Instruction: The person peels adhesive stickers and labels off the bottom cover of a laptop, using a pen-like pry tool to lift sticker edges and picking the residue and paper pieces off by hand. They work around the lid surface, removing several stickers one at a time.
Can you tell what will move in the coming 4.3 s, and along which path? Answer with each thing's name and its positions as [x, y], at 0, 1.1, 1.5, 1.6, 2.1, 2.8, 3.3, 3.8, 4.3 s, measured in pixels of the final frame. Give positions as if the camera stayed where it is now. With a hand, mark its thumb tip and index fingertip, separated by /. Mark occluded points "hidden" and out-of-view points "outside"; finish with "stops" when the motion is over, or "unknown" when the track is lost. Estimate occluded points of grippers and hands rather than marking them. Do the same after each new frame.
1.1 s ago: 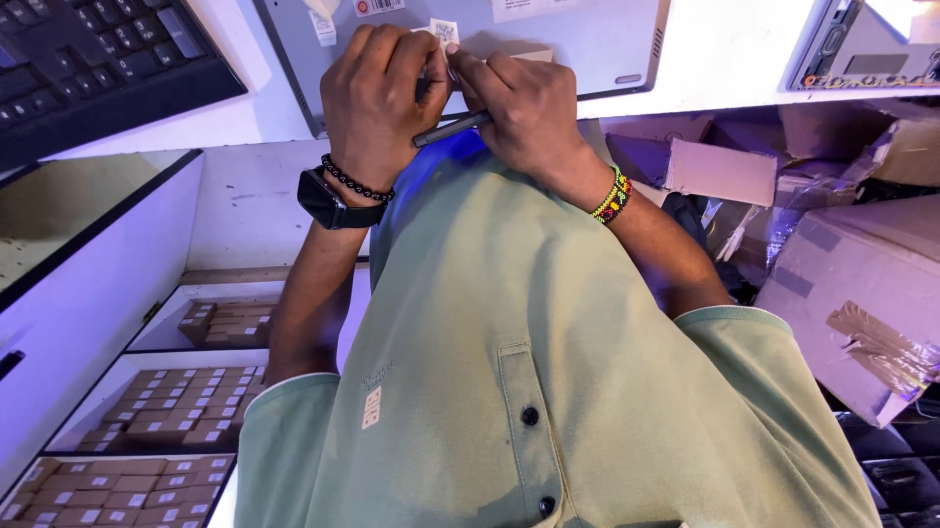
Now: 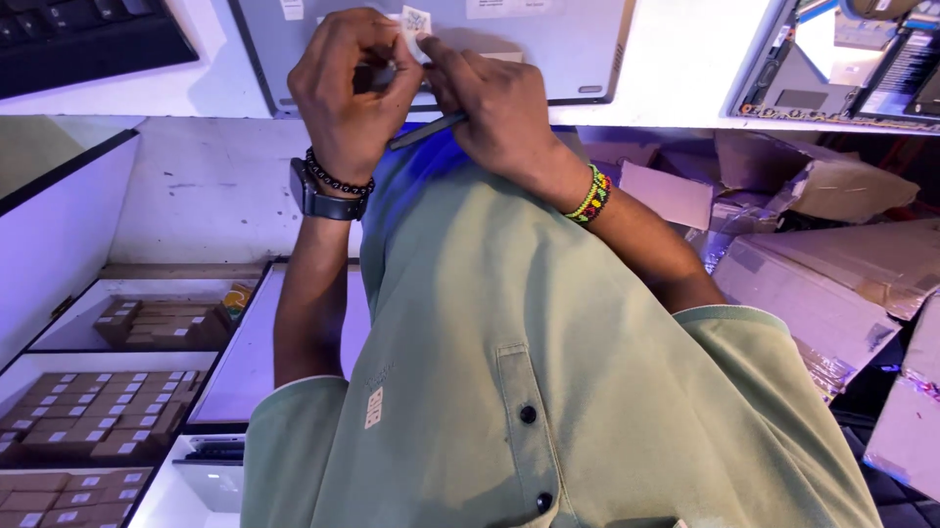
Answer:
black pen-like screwdriver tool: [429, 129] [565, 57] [591, 50] [585, 48] [566, 34] [589, 3] outside outside outside
tiny screw: hidden [445, 2] [448, 5] [446, 6] [438, 0] outside outside outside outside
left hand: [393, 36]/[388, 38] [439, 18]/[401, 1] [434, 8]/[411, 9] [435, 10]/[410, 12] [433, 10]/[405, 10] [426, 13]/[415, 23] outside/[415, 7] outside outside
right hand: [437, 75]/[426, 39] [504, 41]/[529, 18] [504, 56]/[525, 24] [505, 46]/[520, 21] [494, 29]/[507, 9] outside/[532, 11] outside outside outside

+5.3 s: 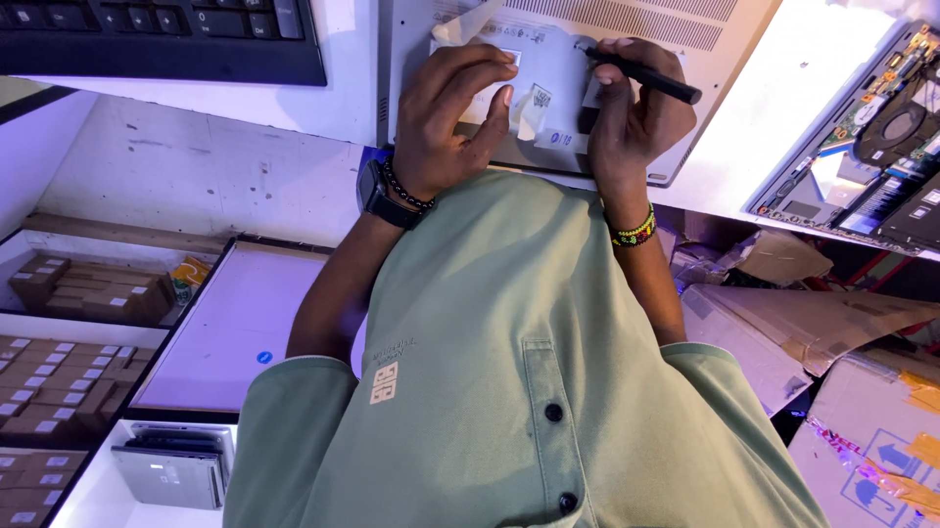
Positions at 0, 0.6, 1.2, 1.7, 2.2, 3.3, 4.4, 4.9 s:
black pen-like screwdriver tool: [642, 73] [657, 39] hidden hidden outside hidden outside [736, 17]
left hand: [504, 85]/[512, 71] [516, 61]/[527, 46] [669, 11]/[697, 7] [694, 37]/[723, 33] [713, 45]/[706, 26] outside/[705, 16] outside [598, 1]/[597, 7]
right hand: [615, 58]/[620, 52] [615, 30]/[611, 41] [636, 45]/[664, 1] outside/[709, 19] [651, 6]/outside [648, 2]/[682, 7] outside [702, 13]/[739, 3]

